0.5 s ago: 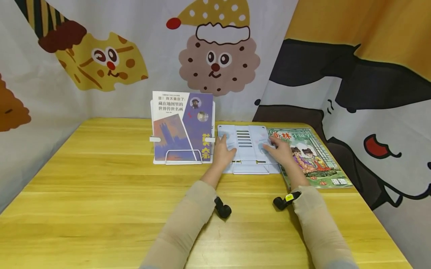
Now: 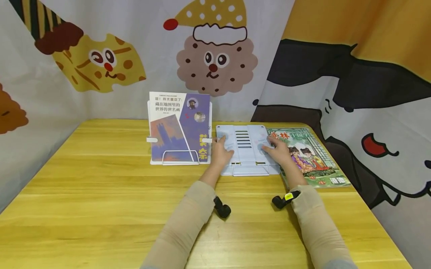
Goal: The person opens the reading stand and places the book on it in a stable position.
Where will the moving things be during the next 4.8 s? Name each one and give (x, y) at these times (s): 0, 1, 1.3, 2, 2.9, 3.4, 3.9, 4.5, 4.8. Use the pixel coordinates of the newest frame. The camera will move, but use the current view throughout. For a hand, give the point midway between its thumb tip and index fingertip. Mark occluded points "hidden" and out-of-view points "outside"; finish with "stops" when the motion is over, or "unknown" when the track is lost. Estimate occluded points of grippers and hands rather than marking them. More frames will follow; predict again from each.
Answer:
light blue folding reading stand: (245, 149) (249, 147) (249, 145) (252, 147) (260, 151) (262, 153) (260, 153) (257, 150) (257, 150)
left hand: (230, 143) (233, 138) (230, 136) (233, 136) (260, 150) (275, 165) (242, 155) (231, 167) (231, 166)
right hand: (267, 141) (272, 133) (272, 130) (273, 125) (278, 112) (272, 116) (269, 113) (265, 110) (265, 110)

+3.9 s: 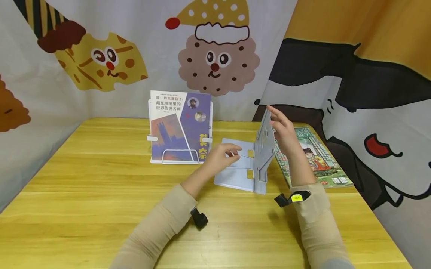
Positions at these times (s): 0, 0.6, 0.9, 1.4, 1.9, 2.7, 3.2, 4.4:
light blue folding reading stand: (261, 153) (259, 150) (258, 150) (259, 151) (256, 153) (253, 153) (253, 154) (250, 161)
left hand: (243, 154) (233, 167) (232, 166) (238, 167) (239, 167) (236, 166) (254, 156) (229, 145)
right hand: (271, 113) (267, 110) (267, 109) (257, 115) (247, 118) (241, 114) (234, 110) (264, 122)

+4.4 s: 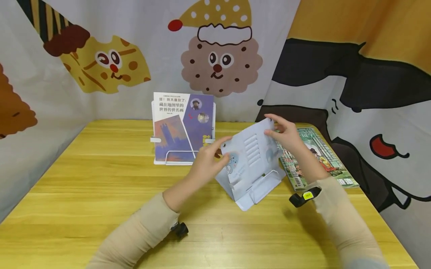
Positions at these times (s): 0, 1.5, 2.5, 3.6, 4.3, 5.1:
light blue folding reading stand: (253, 162) (247, 137) stops
left hand: (232, 146) (230, 113) (259, 144) (294, 167) (293, 173) (297, 172)
right hand: (267, 123) (272, 111) (315, 143) (341, 163) (335, 166) (335, 162)

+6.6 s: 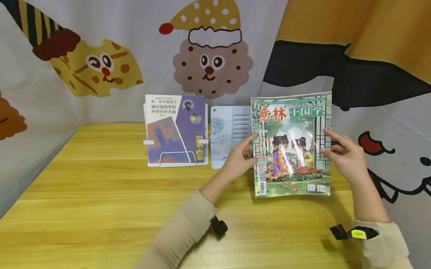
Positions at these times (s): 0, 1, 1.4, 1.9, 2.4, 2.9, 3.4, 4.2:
green illustrated magazine: (292, 146) (261, 108) (254, 92) (251, 93) (249, 99) (249, 112) (244, 122) (243, 126)
left hand: (260, 146) (227, 105) (223, 89) (221, 90) (221, 96) (222, 107) (219, 116) (216, 118)
right hand: (325, 140) (294, 105) (286, 90) (279, 89) (277, 97) (274, 108) (269, 115) (271, 118)

